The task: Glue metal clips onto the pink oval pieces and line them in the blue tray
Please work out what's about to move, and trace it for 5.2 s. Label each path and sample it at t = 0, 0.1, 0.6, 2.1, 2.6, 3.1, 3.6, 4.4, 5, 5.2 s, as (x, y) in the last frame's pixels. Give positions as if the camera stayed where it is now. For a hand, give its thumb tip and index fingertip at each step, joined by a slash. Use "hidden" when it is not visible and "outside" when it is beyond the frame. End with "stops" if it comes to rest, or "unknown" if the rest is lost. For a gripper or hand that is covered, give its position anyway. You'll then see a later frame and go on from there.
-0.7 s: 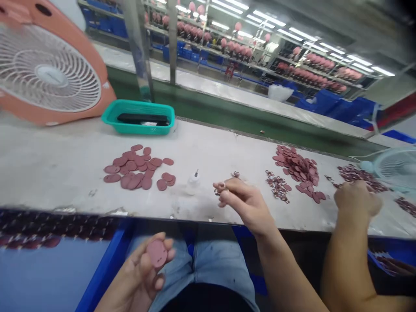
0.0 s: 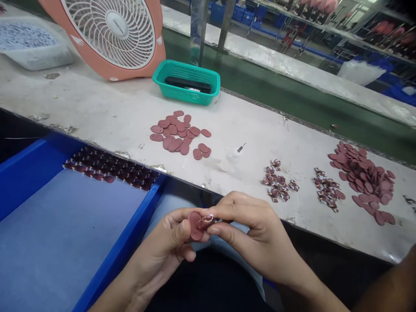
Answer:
pink oval piece: (196, 225) (196, 226) (196, 226) (204, 236) (201, 224) (198, 219) (192, 216) (181, 210) (165, 190) (143, 189)
shiny metal clip: (207, 221) (207, 221) (204, 230) (211, 255) (204, 234) (201, 226) (194, 219) (183, 210) (150, 201) (124, 200)
left hand: (193, 220)/(203, 223) (192, 219)/(202, 225) (194, 220)/(202, 219) (203, 235)/(208, 226) (200, 220)/(204, 217) (198, 213)/(202, 211) (190, 213)/(193, 213) (174, 203)/(184, 209) (160, 203)/(155, 205) (135, 198)/(139, 206)
right hand: (209, 228)/(196, 215) (210, 228)/(197, 218) (210, 236)/(192, 225) (222, 246)/(205, 241) (213, 232)/(194, 225) (208, 226)/(201, 232) (199, 227)/(185, 214) (188, 216)/(178, 204) (165, 205)/(158, 195) (140, 206)/(135, 198)

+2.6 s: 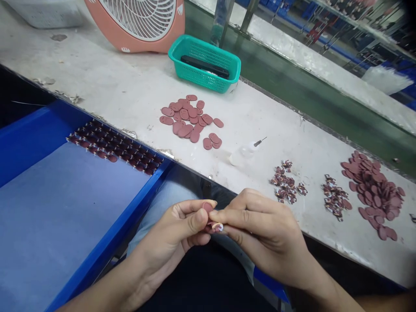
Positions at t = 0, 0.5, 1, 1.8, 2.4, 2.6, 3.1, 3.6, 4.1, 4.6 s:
pink oval piece: (208, 215) (204, 209) (199, 206) (188, 198) (172, 176) (148, 172) (111, 168) (115, 165) (115, 165) (117, 161)
shiny metal clip: (216, 227) (210, 217) (204, 209) (193, 199) (159, 185) (132, 181) (100, 169) (105, 167) (105, 166) (114, 160)
left hand: (211, 211)/(211, 209) (208, 204)/(210, 202) (199, 203)/(201, 203) (182, 190)/(191, 198) (168, 188)/(162, 190) (141, 180)/(143, 188) (108, 166)/(106, 167) (115, 165)/(111, 163) (115, 164)/(111, 163) (158, 145)/(157, 132)
right hand: (222, 225)/(207, 216) (216, 218)/(210, 223) (208, 218)/(195, 203) (198, 206)/(188, 192) (172, 191)/(167, 180) (146, 188)/(141, 180) (180, 199)/(172, 196) (189, 194)/(181, 188) (193, 193)/(184, 186) (227, 161)/(248, 148)

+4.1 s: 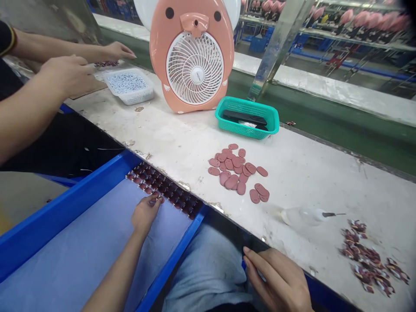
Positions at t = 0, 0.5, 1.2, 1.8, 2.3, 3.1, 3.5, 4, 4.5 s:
translucent glue bottle: (304, 217) (304, 217) (314, 232) (310, 259) (308, 282) outside outside outside outside
shiny metal clip: (153, 201) (163, 198) stops
pink oval piece: hidden (225, 177) (228, 191) (276, 276) outside (246, 247) (260, 261) (263, 267) (265, 270)
left hand: (160, 198)/(156, 197) (211, 194)/(210, 182) (231, 204)/(231, 192) (279, 266)/(265, 242) outside/(278, 293) (247, 246)/(244, 233) (265, 268)/(254, 244) (270, 277)/(256, 249) (274, 282)/(258, 251)
right hand: (251, 258)/(244, 251) (287, 221)/(308, 204) (301, 236)/(307, 220) (299, 283)/(290, 250) outside/(286, 277) outside/(358, 279) outside/(340, 290) outside/(340, 289) outside/(348, 297)

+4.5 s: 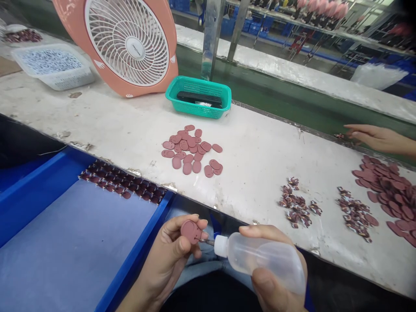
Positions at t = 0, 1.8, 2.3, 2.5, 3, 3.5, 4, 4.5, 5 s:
translucent glue bottle: (260, 257) (253, 136) (242, 144) stops
pink oval piece: (191, 231) hidden hidden hidden (200, 232) (195, 263) (199, 265) (199, 263) (194, 266)
shiny metal clip: hidden hidden (268, 102) (274, 103) (255, 180) (204, 264) (209, 272) (207, 276) (203, 281)
right hand: (258, 276)/(248, 232) (242, 139)/(241, 131) (266, 97)/(268, 94) (269, 97)/(272, 96) (255, 184)/(255, 176) (209, 257)/(198, 250) (212, 265)/(200, 266) (212, 267)/(198, 272) (207, 272)/(197, 274)

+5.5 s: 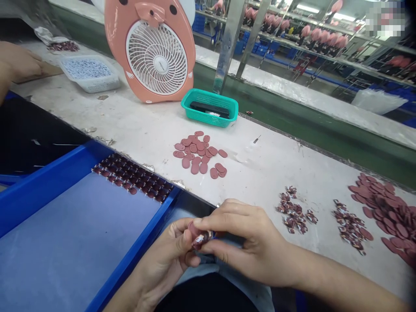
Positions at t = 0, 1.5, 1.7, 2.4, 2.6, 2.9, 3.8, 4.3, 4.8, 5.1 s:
translucent glue bottle: (247, 151) (247, 151) (247, 151) (247, 151) (247, 151) (247, 151) (218, 218) (247, 220) (265, 251) (258, 245)
pink oval piece: (196, 233) (134, 198) (134, 197) (136, 196) (139, 194) stops
shiny metal clip: (202, 239) (120, 205) (125, 199) (129, 197) (136, 193) stops
pink oval piece: (195, 168) (195, 168) (195, 168) (195, 168) (195, 168) (195, 168) (198, 245) (189, 216) (195, 220) (195, 221)
left hand: (196, 229)/(203, 232) (134, 200)/(130, 204) (135, 196)/(131, 199) (139, 193)/(135, 195) (138, 191)/(132, 193) (191, 192)/(191, 170) (200, 228)/(206, 247) (187, 212)/(191, 208) (197, 222)/(196, 210) (197, 224)/(195, 213)
right hand: (207, 247)/(192, 230) (187, 247)/(183, 250) (216, 223)/(211, 221) (234, 213)/(226, 201) (250, 199)/(251, 183) (240, 156)/(254, 145) (204, 246)/(203, 220) (239, 225)/(241, 206) (265, 269)/(247, 231) (258, 257)/(246, 223)

